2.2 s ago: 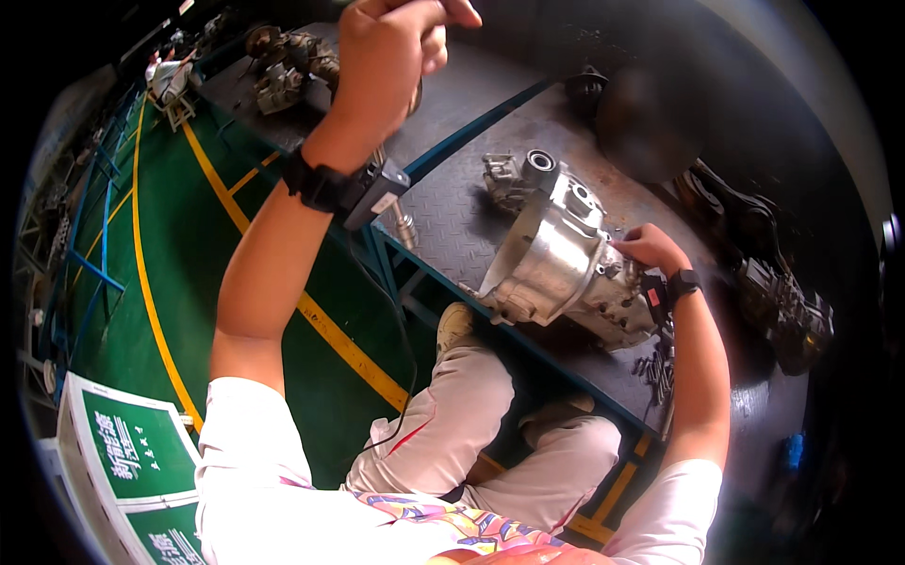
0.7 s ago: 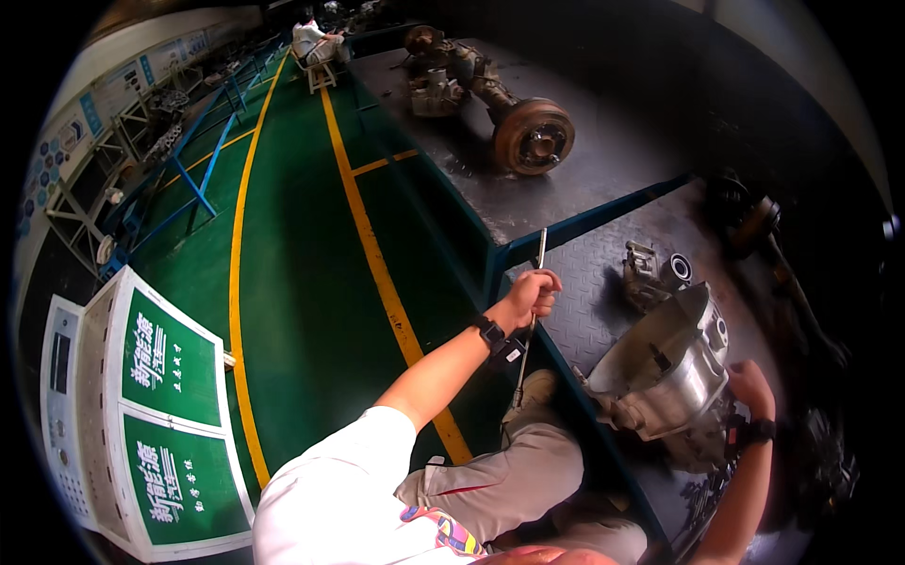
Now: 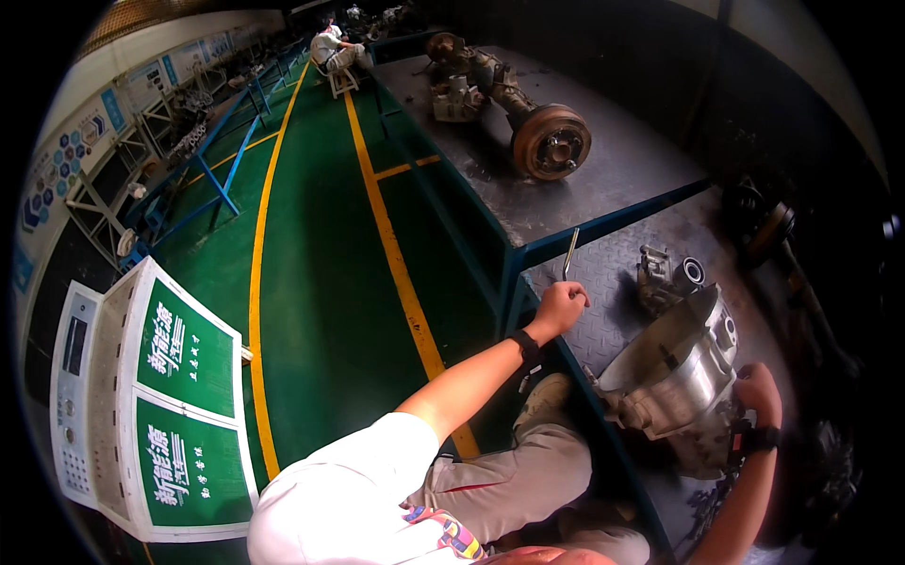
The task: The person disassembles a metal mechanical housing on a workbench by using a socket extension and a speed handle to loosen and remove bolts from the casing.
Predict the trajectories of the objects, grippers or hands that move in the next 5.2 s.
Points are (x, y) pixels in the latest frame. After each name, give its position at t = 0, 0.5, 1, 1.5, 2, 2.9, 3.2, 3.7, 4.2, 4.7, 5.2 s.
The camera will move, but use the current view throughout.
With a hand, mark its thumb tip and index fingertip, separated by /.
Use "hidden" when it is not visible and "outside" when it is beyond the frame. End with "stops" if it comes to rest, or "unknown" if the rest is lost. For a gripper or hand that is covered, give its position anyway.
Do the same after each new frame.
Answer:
steel speed handle with socket: (561, 297) (568, 305) (558, 301) (561, 303) (560, 301) (558, 302) (562, 301) (557, 294) (570, 304) (660, 119) (766, 149)
long dark bolt: hidden hidden (728, 367) (726, 373) (726, 374) (768, 414) (681, 515) hidden hidden hidden hidden
left hand: (581, 296)/(584, 303) (584, 299)/(585, 304) (576, 296)/(579, 301) (579, 300)/(581, 304) (578, 298)/(580, 303) (574, 299)/(578, 304) (578, 298)/(582, 302) (567, 293)/(570, 293) (578, 296)/(580, 297) (680, 139)/(695, 124) (794, 131)/(785, 150)
right hand: (734, 380)/(738, 383) (733, 379)/(735, 382) (725, 371)/(732, 378) (724, 379)/(733, 378) (728, 378)/(734, 380) (771, 429)/(774, 421) (674, 527)/(682, 525) (676, 531)/(687, 521) (634, 508)/(625, 515) (798, 483)/(795, 481) (767, 420)/(766, 415)

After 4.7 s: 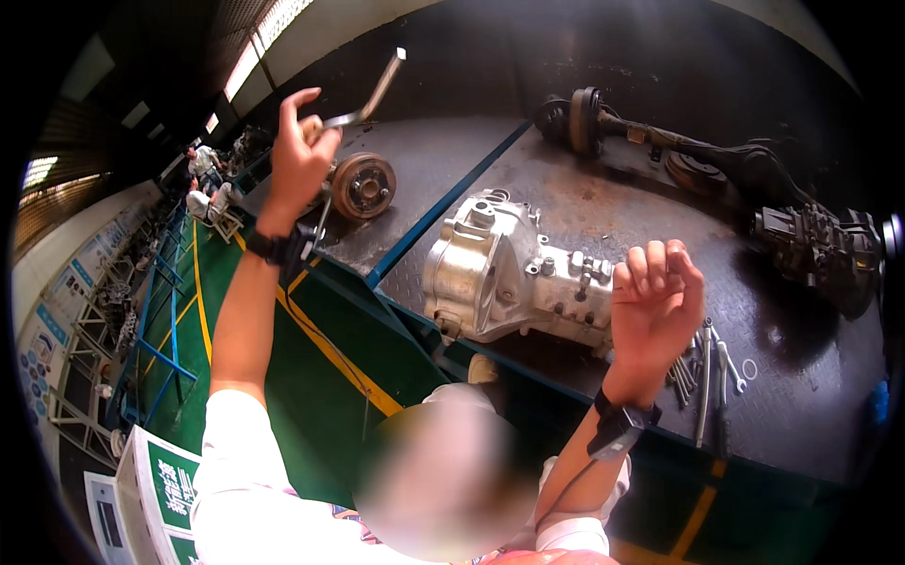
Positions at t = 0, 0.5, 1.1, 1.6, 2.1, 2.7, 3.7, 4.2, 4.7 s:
steel speed handle with socket: (314, 136) (424, 73) (451, 82) (460, 87) (434, 79) (477, 91) (349, 83) (270, 251) (328, 316)
dark casing bolt: hidden hidden hidden hidden hidden hidden hidden (523, 176) (655, 389)
left hand: (335, 133)/(340, 115) (436, 39)/(441, 57) (465, 60)/(467, 70) (471, 65)/(477, 74) (448, 61)/(450, 72) (497, 66)/(499, 81) (311, 56)/(335, 70) (241, 216)/(251, 245) (333, 288)/(326, 315)
right hand: (678, 255)/(670, 256) (603, 241)/(599, 239) (610, 242)/(608, 242) (598, 251)/(595, 252) (599, 250)/(595, 248) (596, 255)/(593, 253) (526, 209)/(535, 211) (517, 165)/(525, 174) (652, 396)/(656, 391)

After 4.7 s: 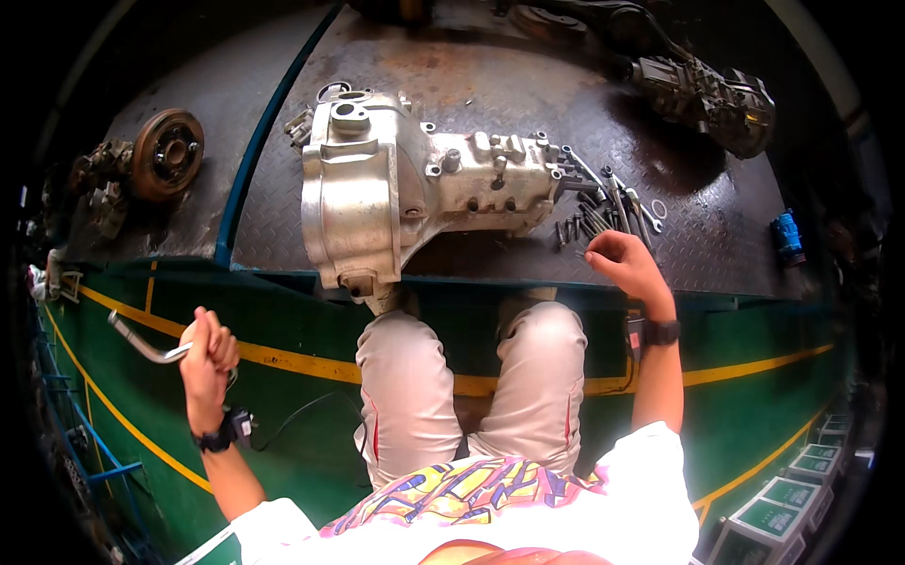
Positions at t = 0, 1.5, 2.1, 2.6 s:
steel speed handle with socket: (209, 346) (256, 337) (429, 448) (598, 406)
left hand: (194, 309)/(207, 346) (279, 331)/(259, 340) (437, 462)/(403, 448) (593, 468)/(611, 447)
right hand: (587, 261)/(588, 254) (614, 348)/(615, 322) (497, 469)/(477, 414) (609, 441)/(602, 447)

